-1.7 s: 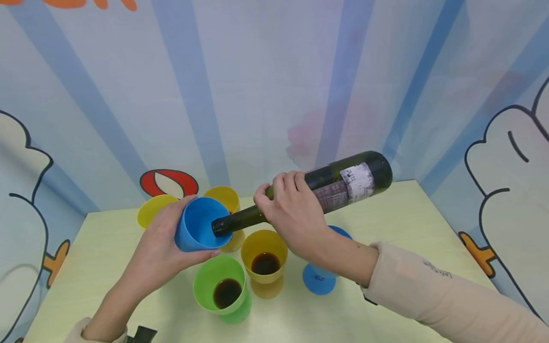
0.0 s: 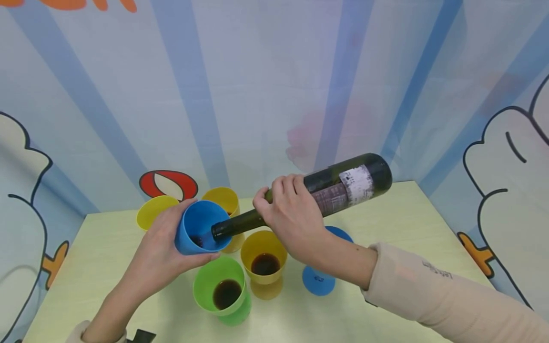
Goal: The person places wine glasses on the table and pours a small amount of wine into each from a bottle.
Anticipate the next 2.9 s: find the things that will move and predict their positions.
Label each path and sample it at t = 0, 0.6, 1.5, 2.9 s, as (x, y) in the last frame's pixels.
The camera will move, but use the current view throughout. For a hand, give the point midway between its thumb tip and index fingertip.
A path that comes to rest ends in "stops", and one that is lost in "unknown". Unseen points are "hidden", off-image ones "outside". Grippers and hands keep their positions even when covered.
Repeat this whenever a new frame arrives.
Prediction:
dark green wine bottle: (320, 193) (320, 193) (322, 196) (353, 196)
blue plastic goblet: (199, 234) (199, 235) (195, 235) (146, 250)
left hand: (212, 222) (211, 222) (210, 223) (155, 224)
right hand: (275, 200) (275, 198) (278, 199) (321, 191)

